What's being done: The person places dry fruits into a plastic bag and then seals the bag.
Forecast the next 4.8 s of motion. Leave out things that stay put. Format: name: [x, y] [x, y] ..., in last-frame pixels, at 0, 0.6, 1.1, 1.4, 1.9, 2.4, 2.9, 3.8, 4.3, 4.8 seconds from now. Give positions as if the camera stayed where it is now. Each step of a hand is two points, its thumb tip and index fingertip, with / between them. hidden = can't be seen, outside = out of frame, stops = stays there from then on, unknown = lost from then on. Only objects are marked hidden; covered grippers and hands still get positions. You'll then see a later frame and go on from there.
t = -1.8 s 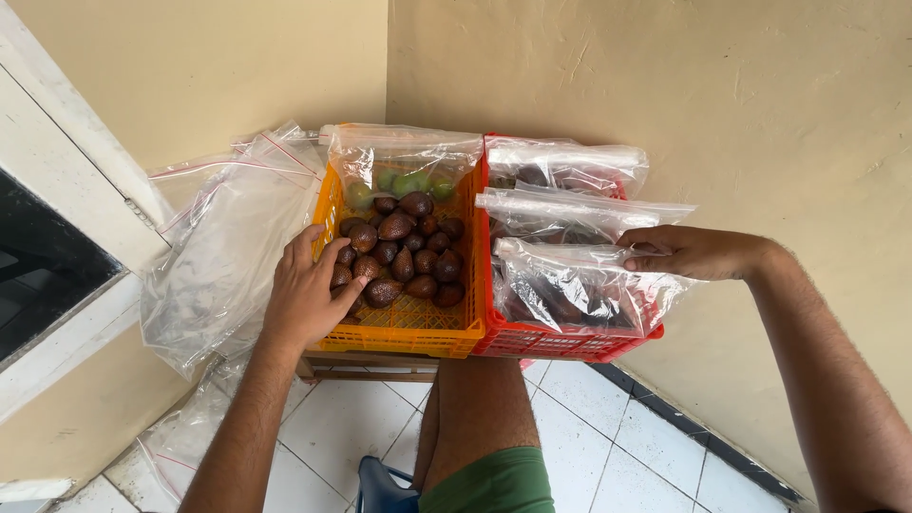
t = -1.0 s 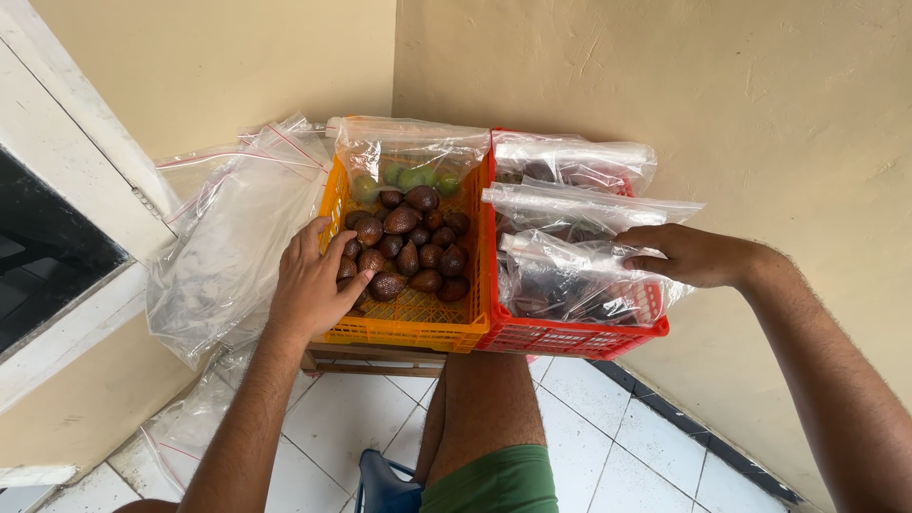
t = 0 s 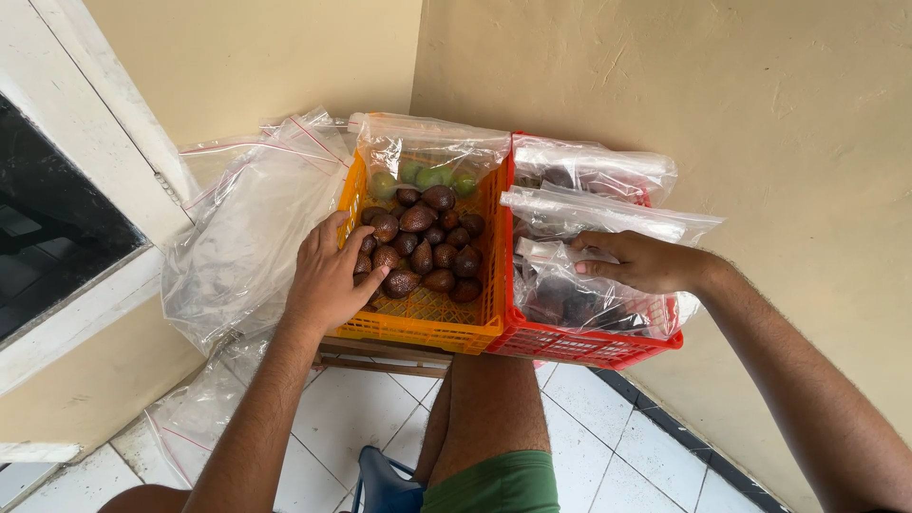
clear zip bag filled with dark fruit: [593, 289] [591, 294] [591, 294] [587, 290] [619, 277] stops
empty clear zip bag: [248, 235] [248, 235] [248, 235] [248, 235] [248, 235] [248, 235] [248, 235] [269, 188] [346, 167] [341, 168]
left hand: [384, 267]/[369, 232] [386, 267]/[369, 231] [383, 269]/[367, 232] [384, 267]/[369, 231] [380, 267]/[365, 232] [380, 266]/[362, 232] [334, 228]/[334, 209] [261, 175]/[267, 172] [292, 183]/[292, 162] [308, 231]/[322, 201]
right hand: [575, 261]/[572, 264] [578, 271]/[566, 252] [624, 266]/[621, 254] [629, 278]/[625, 289] [626, 256]/[620, 226] [380, 296]/[387, 282] [376, 295]/[376, 287] [388, 292]/[385, 286] [527, 300]/[485, 254] [551, 326]/[500, 268]

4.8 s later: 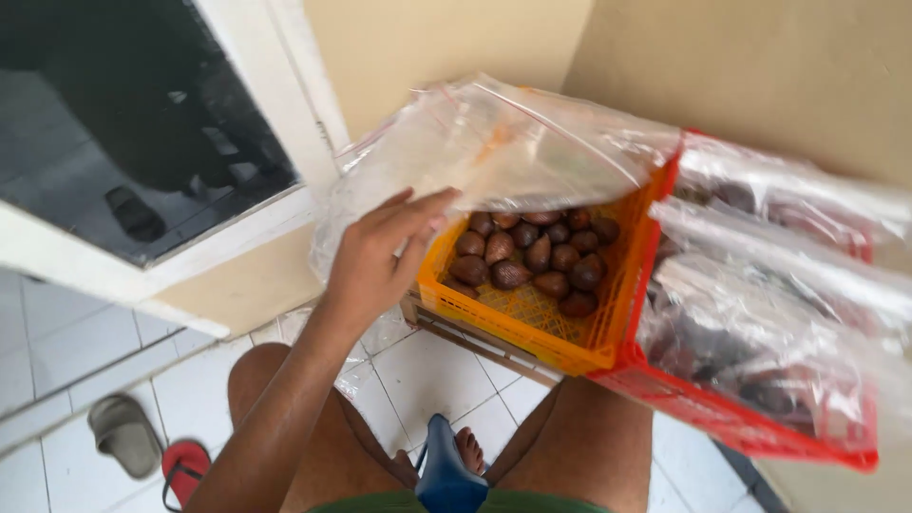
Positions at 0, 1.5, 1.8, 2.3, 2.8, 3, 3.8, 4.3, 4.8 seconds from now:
empty clear zip bag: [492, 160] [472, 217] [472, 200] [488, 231] [484, 240] [463, 223] [456, 184] [474, 181] [471, 182]
left hand: [440, 218]/[463, 190] [550, 236]/[539, 220] [428, 155]/[447, 145] [511, 205]/[510, 175] [433, 298]/[446, 295] [395, 258]/[406, 249] [367, 207]/[373, 197] [396, 205]/[404, 198] [369, 187]/[383, 176]
right hand: [715, 448]/[660, 341] [542, 215]/[544, 206] [549, 216]/[551, 203] [547, 204]/[542, 187] [566, 200]/[563, 193] [529, 224]/[522, 225] [552, 196]/[546, 185] [591, 175]/[584, 172] [577, 182]/[566, 185]

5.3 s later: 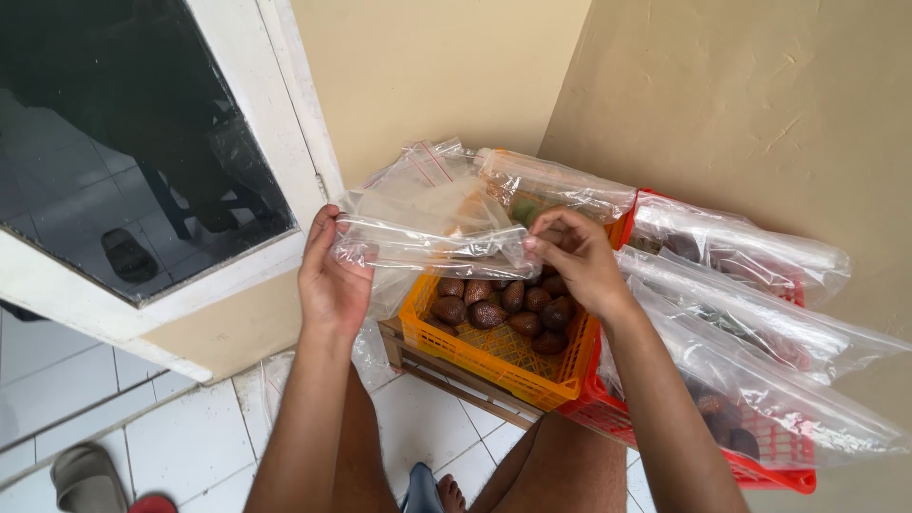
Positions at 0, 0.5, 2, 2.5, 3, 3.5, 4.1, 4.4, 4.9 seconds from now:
empty clear zip bag: [433, 231] [507, 283] [519, 302] [518, 307] [500, 301] [511, 296] [515, 298] [516, 294] [478, 303]
left hand: [333, 225]/[336, 212] [451, 245]/[465, 249] [465, 257]/[467, 293] [466, 259]/[467, 291] [448, 245]/[461, 243] [450, 254]/[463, 258] [456, 251]/[471, 257] [454, 249]/[467, 262] [396, 273]/[410, 252]
right hand: [528, 244]/[534, 234] [589, 322]/[584, 313] [609, 320]/[585, 321] [599, 322]/[586, 315] [560, 351]/[563, 321] [594, 328]/[594, 318] [594, 346]/[606, 321] [599, 337]/[600, 316] [572, 358]/[581, 333]

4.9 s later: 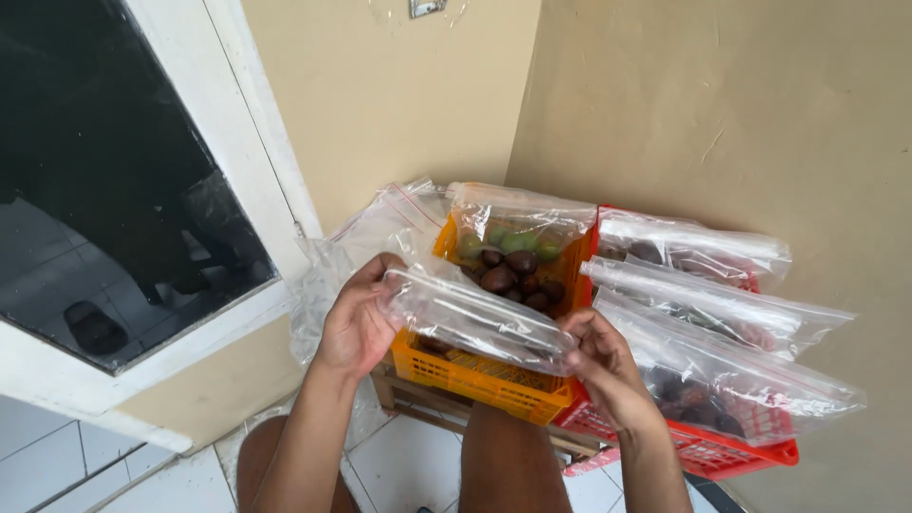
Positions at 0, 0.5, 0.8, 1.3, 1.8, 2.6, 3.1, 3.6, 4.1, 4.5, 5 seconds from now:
empty clear zip bag: [470, 313] [565, 256] [501, 274] [484, 287] [457, 308] [507, 280] [491, 309] [469, 292] [510, 286] [514, 286] [502, 295]
left hand: [392, 293]/[402, 273] [416, 305]/[394, 297] [428, 301]/[416, 290] [410, 323]/[403, 323] [391, 300]/[400, 286] [424, 270]/[429, 266] [413, 285]/[416, 294] [409, 298]/[403, 292] [448, 328]/[437, 321] [437, 339]/[427, 334] [408, 300]/[411, 308]
right hand: [562, 356]/[567, 331] [647, 288]/[679, 238] [573, 330]/[574, 282] [545, 329]/[546, 325] [548, 326]/[535, 322] [582, 320]/[575, 327] [594, 339]/[596, 328] [559, 333]/[572, 300] [587, 344]/[603, 320] [583, 329]/[593, 316] [591, 351]/[590, 306]

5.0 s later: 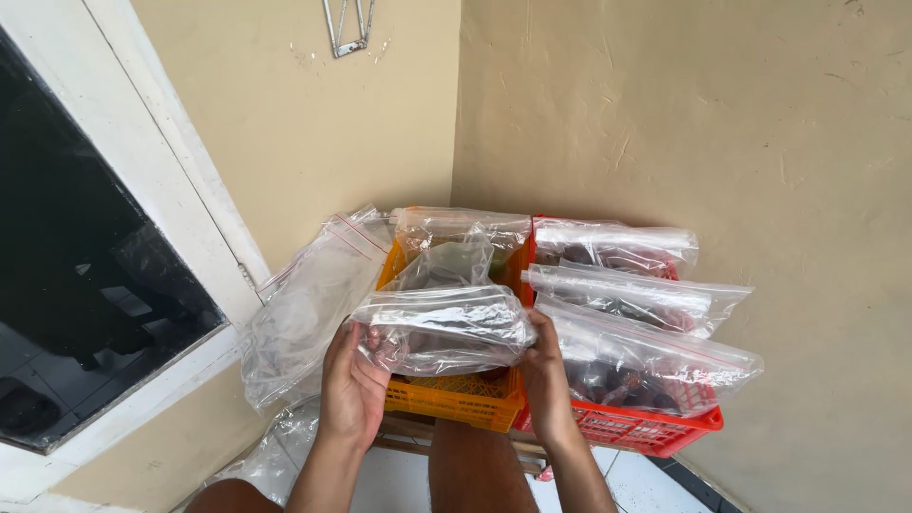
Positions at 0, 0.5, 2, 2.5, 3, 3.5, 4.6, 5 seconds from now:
empty clear zip bag: [445, 311] [428, 349] [434, 304] [446, 296] [437, 246] [439, 287] [438, 280] [444, 273]
left hand: [356, 327]/[360, 335] [367, 321]/[376, 309] [352, 294]/[357, 291] [379, 312]/[382, 306] [359, 281]/[346, 272] [365, 283]/[372, 314] [353, 286]/[358, 261] [347, 292]/[356, 272]
right hand: [529, 351]/[526, 311] [475, 363]/[468, 337] [508, 315]/[509, 303] [500, 307]/[508, 272] [507, 287]/[511, 277] [525, 283]/[511, 280] [527, 291]/[520, 283] [522, 304]/[536, 300]

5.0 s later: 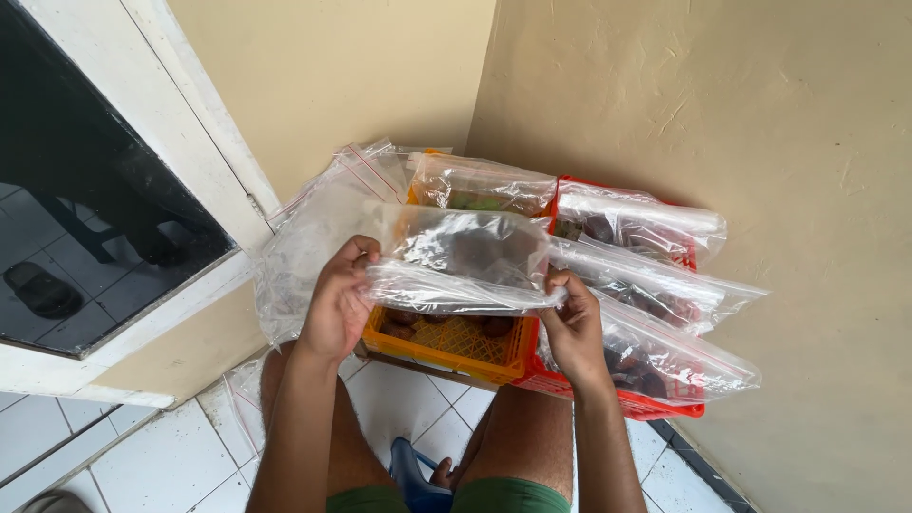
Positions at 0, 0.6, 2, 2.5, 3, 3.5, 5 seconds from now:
empty clear zip bag: [462, 262] [461, 288] [468, 283] [451, 285] [455, 304] [458, 310] [463, 313]
left hand: [364, 276]/[373, 252] [368, 244]/[385, 289] [391, 293]/[393, 267] [384, 260]/[403, 268] [407, 267]/[398, 255] [403, 278]/[406, 277] [418, 287]/[423, 280]
right hand: [535, 298]/[550, 298] [546, 278]/[534, 298] [530, 308]/[545, 284] [499, 311]/[483, 292] [490, 315]/[503, 272] [516, 299]/[500, 306] [498, 321]/[490, 301]

